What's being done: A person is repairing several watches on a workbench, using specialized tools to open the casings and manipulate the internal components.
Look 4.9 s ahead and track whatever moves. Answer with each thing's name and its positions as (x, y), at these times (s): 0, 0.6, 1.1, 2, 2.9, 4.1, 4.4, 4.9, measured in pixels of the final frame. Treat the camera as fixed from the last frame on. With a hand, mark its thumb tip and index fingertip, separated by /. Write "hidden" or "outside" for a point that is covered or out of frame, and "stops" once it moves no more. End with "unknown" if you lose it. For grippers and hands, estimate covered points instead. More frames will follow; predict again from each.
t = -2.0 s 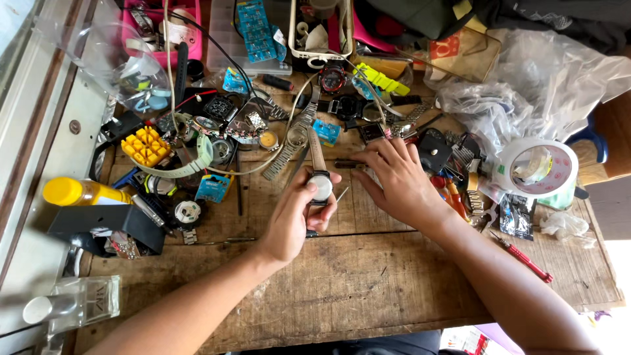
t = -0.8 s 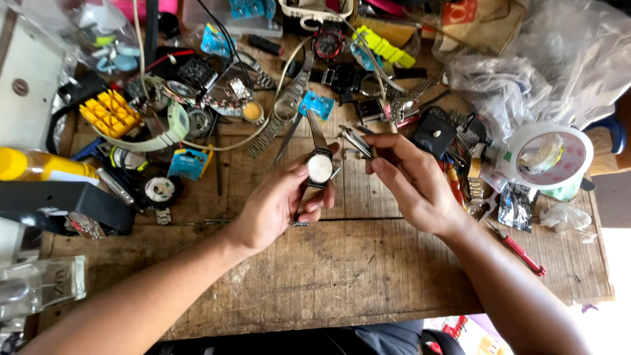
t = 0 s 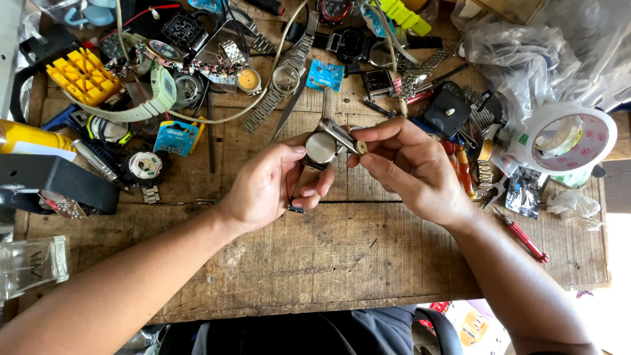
wristwatch with leather strap: (320, 148) (323, 149) (325, 150) (320, 149) (307, 163) (321, 154) stops
metal case-back opener wrench: (343, 137) (344, 147) (340, 146) (337, 152) (332, 166) (342, 151) stops
left hand: (301, 154)/(344, 148) (306, 153)/(348, 149) (307, 154)/(346, 150) (317, 160)/(345, 148) (324, 186)/(323, 147) (307, 168)/(349, 127) (307, 166)/(347, 125) (309, 177)/(347, 127)
right hand: (369, 156)/(356, 135) (358, 161)/(359, 142) (354, 161)/(355, 143) (351, 170)/(355, 153) (341, 190)/(348, 182) (355, 173)/(366, 165) stops

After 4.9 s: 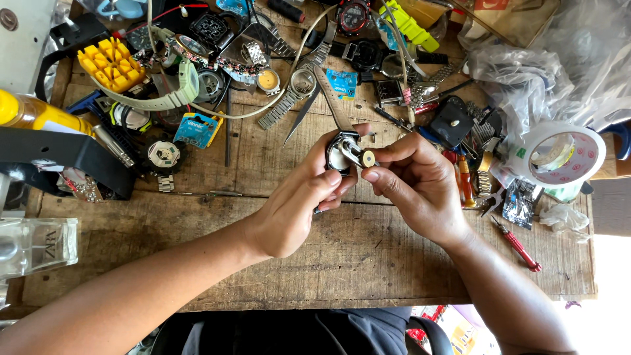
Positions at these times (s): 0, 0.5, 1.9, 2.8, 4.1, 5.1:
wristwatch with leather strap: (342, 153) (332, 158) (340, 153) (338, 155) (327, 154) (325, 157)
left hand: (334, 172)/(368, 128) (363, 187)/(357, 144) (325, 143)/(370, 163) (322, 147)/(377, 166) (323, 136)/(344, 174) (345, 158)/(356, 159)
right hand: (369, 178)/(381, 165) (362, 187)/(370, 175) (377, 170)/(388, 162) (372, 177)/(382, 164) (374, 164)/(378, 155) (370, 174)/(377, 159)

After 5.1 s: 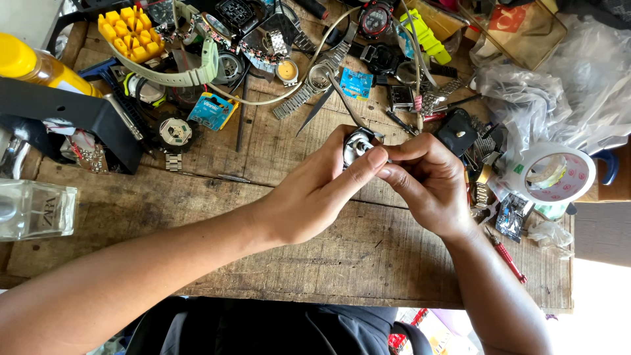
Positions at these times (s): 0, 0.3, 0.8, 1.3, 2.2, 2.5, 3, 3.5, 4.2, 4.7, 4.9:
wristwatch with leather strap: (358, 148) (356, 148) (355, 146) (354, 89) (312, 52) outside (191, 19) stops
metal case-back opener wrench: (365, 149) (364, 152) (362, 151) (419, 113) (380, 130) (380, 133) stops
black strapless watch case: (382, 57) (382, 57) (382, 57) (382, 57) (382, 57) (382, 57) (386, 54) (410, 55) (348, 153) (338, 155) (338, 154)
thin steel pin: hidden hidden hidden (355, 156) (355, 156) (355, 156) (355, 156) (355, 156) (369, 155) (379, 154) (388, 155)
left hand: (379, 150)/(378, 156) (375, 160)/(364, 161) (374, 162)/(361, 157) (356, 119)/(362, 68) (328, 72)/(325, 23) (191, 39)/outside (304, 72)/(297, 15) (337, 110)/(333, 71) (350, 174)/(372, 128) (343, 178)/(362, 138) (341, 174)/(362, 138)
right hand: (383, 173)/(391, 160) (379, 179)/(389, 165) (374, 180)/(388, 172) (424, 138)/(433, 132) (405, 141)/(412, 131) (402, 139)/(407, 131) (378, 71)/(394, 38) (394, 86)/(427, 42) (386, 167)/(377, 145) (385, 161)/(393, 157) (391, 161)/(398, 157)

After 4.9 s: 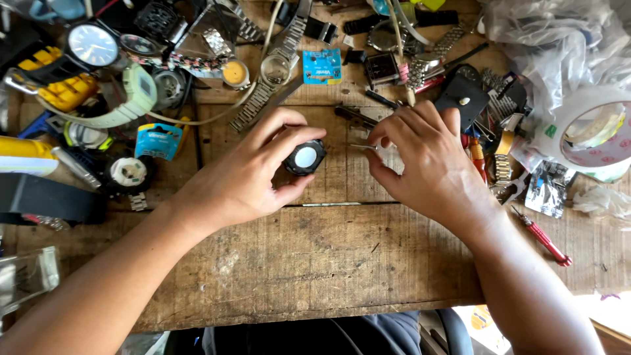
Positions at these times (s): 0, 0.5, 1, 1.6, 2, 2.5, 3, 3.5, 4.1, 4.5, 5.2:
black strapless watch case: (305, 157) (317, 172) (327, 174) (319, 177) (322, 176) (323, 176) (325, 176) (324, 175) (324, 175) (326, 174) (344, 176)
small black screwdriver: (382, 100) (382, 100) (390, 102) (363, 133) (358, 147) (357, 151) (353, 155) (362, 157) (354, 166) (353, 170) hidden
left hand: (310, 181)/(322, 138) (328, 208)/(329, 152) (329, 206)/(330, 165) (320, 187)/(313, 151) (315, 192)/(319, 156) (314, 194)/(317, 161) (315, 198)/(317, 164) (315, 196)/(316, 162) (316, 197)/(313, 166) (316, 198)/(314, 170) (355, 192)/(358, 150)
right hand: (370, 152)/(377, 147) (429, 118)/(427, 114) (387, 108)/(401, 99) (368, 143)/(360, 135) (352, 152)/(349, 140) (352, 160)/(351, 147) (351, 164)/(349, 153) (355, 168)/(350, 160) (348, 176)/(341, 170) (344, 181)/(348, 170) (358, 192)/(372, 179)

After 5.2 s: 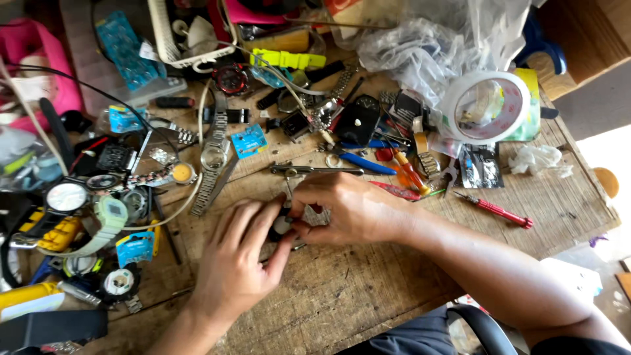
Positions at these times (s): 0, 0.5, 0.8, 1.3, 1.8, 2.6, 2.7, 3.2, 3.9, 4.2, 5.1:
left hand: (294, 234)/(281, 201) (287, 237)/(285, 220) (290, 236)/(289, 220) (292, 234)/(283, 229) (290, 237)/(277, 216) stops
right hand: (293, 234)/(301, 220) (299, 231)/(301, 224) (294, 242)/(288, 211) (279, 238)/(284, 226) (290, 221)/(272, 209) (292, 220)/(287, 208) (293, 224)/(290, 211) (292, 229)/(287, 217) (295, 216)/(287, 206) (290, 231)/(288, 217) (291, 226)/(283, 211)

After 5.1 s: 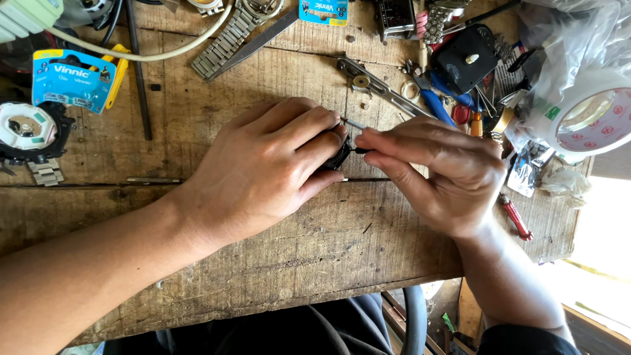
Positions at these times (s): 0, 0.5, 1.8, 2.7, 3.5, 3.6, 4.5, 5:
small black screwdriver: (362, 151) (359, 154) (355, 150) (405, 131) (378, 146) (376, 146) (361, 147) (362, 144)
left hand: (340, 178)/(335, 137) (338, 179)/(334, 136) (340, 177)/(335, 138) (347, 170)/(342, 115) (345, 169)/(336, 121) (344, 166)/(335, 123) (343, 170)/(335, 132) (341, 171)/(335, 133)
right hand: (365, 160)/(372, 138) (363, 174)/(380, 160) (373, 154)/(371, 140) (408, 132)/(443, 122) (376, 158)/(413, 142) (374, 158)/(407, 147) (371, 162)/(383, 157) (372, 162)/(377, 137)

